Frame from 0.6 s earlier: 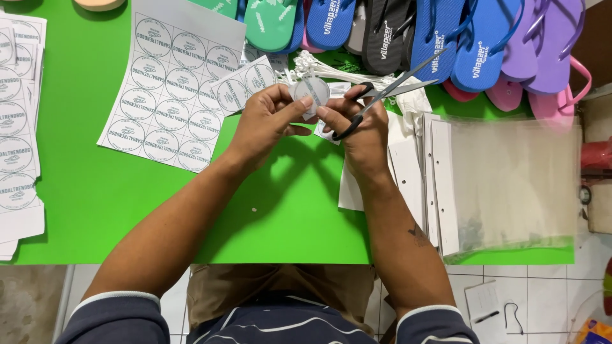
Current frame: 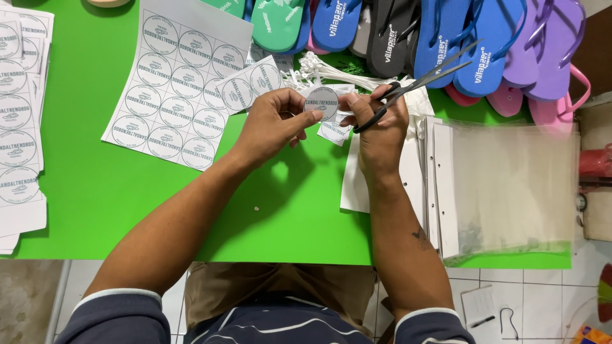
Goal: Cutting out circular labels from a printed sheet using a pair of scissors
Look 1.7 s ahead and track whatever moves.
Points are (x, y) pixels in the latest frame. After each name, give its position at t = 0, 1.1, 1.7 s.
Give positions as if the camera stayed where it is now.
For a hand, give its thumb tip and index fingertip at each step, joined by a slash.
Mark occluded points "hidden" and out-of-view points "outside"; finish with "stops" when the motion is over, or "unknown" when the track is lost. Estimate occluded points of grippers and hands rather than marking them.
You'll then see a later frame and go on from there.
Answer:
black-handled scissors: (400, 92) (406, 76) (368, 86)
round printed paper label: (321, 102) (328, 117) (316, 101)
left hand: (317, 115)/(310, 114) (322, 128)/(315, 133) (311, 96)/(307, 92)
right hand: (351, 92)/(371, 93) (365, 90)/(389, 91) (333, 107)/(363, 100)

